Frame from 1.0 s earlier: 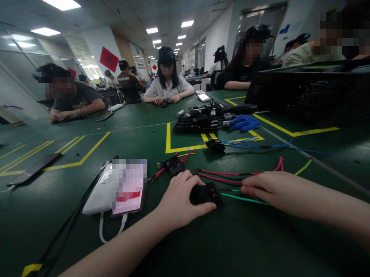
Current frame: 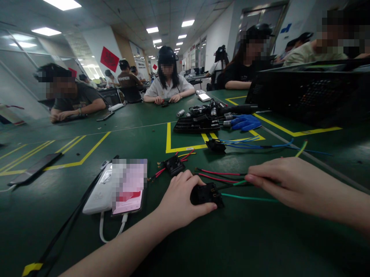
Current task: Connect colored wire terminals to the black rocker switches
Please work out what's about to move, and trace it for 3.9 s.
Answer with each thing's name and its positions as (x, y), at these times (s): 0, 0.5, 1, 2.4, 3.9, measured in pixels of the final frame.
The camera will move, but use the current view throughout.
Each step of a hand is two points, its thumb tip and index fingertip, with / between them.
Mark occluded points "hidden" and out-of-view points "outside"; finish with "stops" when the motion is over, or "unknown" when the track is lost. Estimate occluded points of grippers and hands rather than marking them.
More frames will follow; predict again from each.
right hand: (241, 180)/(253, 193) (239, 183)/(247, 195) (238, 186)/(251, 199) (237, 184)/(250, 197) (243, 182)/(266, 199)

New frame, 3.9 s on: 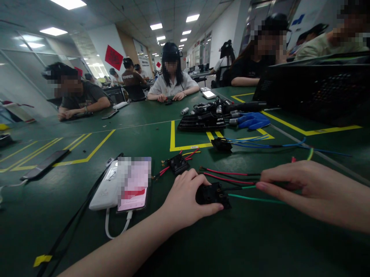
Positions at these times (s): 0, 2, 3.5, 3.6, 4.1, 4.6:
green wire with yellow end: (251, 187) hidden (250, 177) stops
teal-green wire: (254, 199) (254, 199) (243, 198) (245, 200) (238, 197) (239, 196)

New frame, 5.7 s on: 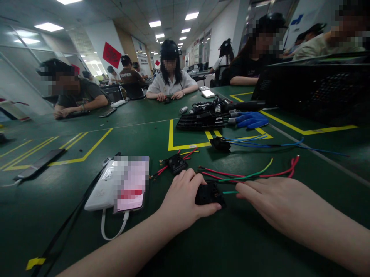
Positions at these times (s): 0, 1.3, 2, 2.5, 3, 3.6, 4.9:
right hand: (244, 189)/(241, 202) (245, 192)/(239, 200) (241, 195)/(240, 205) (251, 189)/(239, 198) (247, 191)/(239, 199) (241, 193)/(234, 199) (245, 188)/(239, 198)

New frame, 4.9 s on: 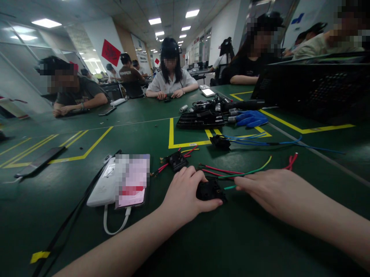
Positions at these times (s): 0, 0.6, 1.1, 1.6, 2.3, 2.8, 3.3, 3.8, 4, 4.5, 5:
teal-green wire: (233, 187) (237, 188) (235, 188) (234, 190) (234, 186) (239, 186) (236, 189) (237, 184) (234, 188) (250, 174) (237, 170)
left hand: (217, 205)/(205, 190) (217, 205)/(205, 189) (218, 204)/(205, 189) (217, 203)/(204, 189) (215, 202)/(203, 188) (213, 202)/(203, 188) (211, 201)/(203, 188) (213, 202)/(203, 189) (213, 201)/(203, 188) (214, 201)/(204, 187) (208, 198)/(206, 183)
right hand: (244, 185)/(238, 194) (254, 182)/(242, 192) (243, 184)/(239, 194) (240, 187)/(239, 197) (243, 183)/(240, 192) (249, 182)/(240, 191) (239, 185)/(240, 194) (246, 181)/(241, 190) (240, 186)/(238, 195) (242, 177)/(232, 182) (239, 172)/(231, 173)

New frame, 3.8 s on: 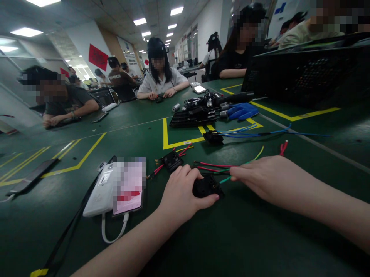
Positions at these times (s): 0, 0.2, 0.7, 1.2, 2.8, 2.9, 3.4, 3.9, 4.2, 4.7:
black rocker switch: (208, 186) (207, 187) (207, 188) (204, 186) (206, 170) (206, 165) (202, 163) stops
teal-green wire: (228, 178) (227, 182) (233, 169) (226, 165) (224, 163) stops
black rocker switch with blue wires: (213, 138) (213, 138) (213, 138) (213, 138) hidden (221, 120) (209, 188) (206, 191) stops
left hand: (211, 198)/(200, 186) (210, 197)/(200, 185) (211, 197)/(201, 184) (205, 195)/(203, 180) (208, 192)/(209, 180) (210, 195)/(211, 175) (181, 172)/(189, 168) (217, 206)/(205, 186) (221, 210)/(208, 187) (221, 210)/(209, 187)
right hand: (240, 174)/(236, 183) (236, 179)/(235, 188) (235, 171)/(226, 177) (233, 165)/(226, 168) unknown

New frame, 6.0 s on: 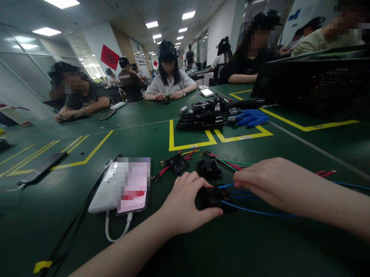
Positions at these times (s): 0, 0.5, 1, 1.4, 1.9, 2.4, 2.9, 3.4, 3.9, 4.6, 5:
right hand: (237, 182)/(243, 193) (237, 180)/(245, 190) (234, 184)/(250, 196) (240, 174)/(245, 183) (235, 175)/(246, 186) (236, 177)/(245, 187) (235, 176)/(240, 187) (236, 179)/(243, 191) (237, 176)/(242, 187) (240, 176)/(243, 188) (238, 175)/(244, 188)

